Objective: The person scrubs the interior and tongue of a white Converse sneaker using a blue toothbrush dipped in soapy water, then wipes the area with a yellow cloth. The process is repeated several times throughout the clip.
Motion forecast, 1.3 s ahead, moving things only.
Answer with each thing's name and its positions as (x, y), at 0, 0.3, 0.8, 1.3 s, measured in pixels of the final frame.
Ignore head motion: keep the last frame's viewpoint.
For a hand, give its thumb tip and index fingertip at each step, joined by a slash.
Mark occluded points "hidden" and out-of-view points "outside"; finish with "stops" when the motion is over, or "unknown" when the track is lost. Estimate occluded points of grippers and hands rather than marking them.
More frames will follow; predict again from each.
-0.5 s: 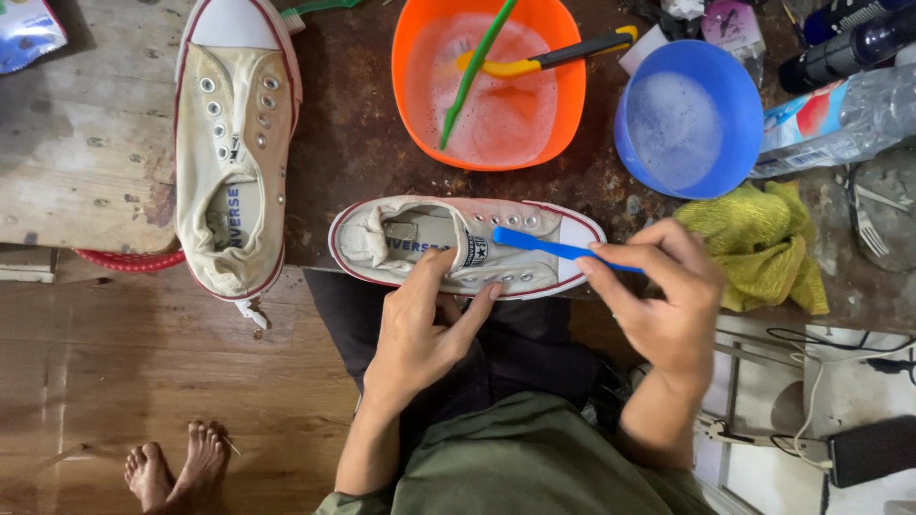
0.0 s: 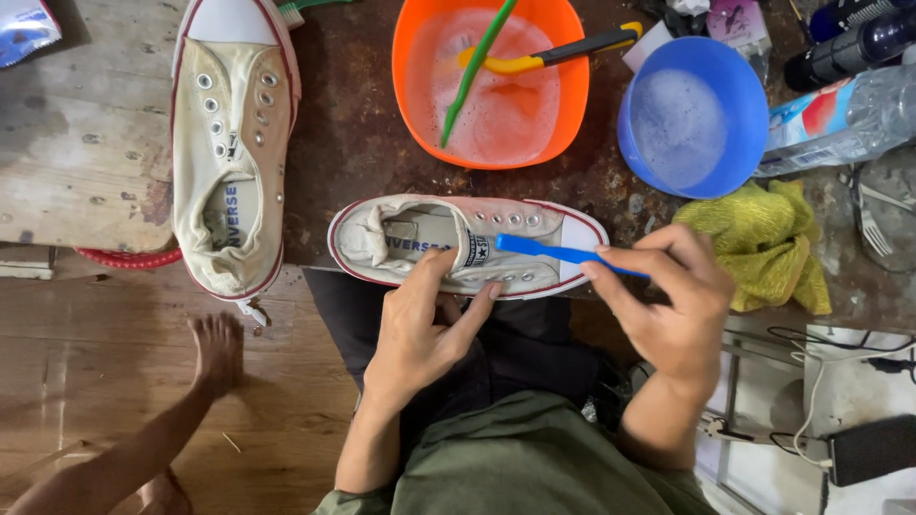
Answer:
blue toothbrush: (572, 256) (566, 253) (577, 254) (592, 252)
right hand: (586, 259)/(605, 252) (579, 255)/(601, 254) (589, 258)/(612, 251) (602, 254)/(628, 243)

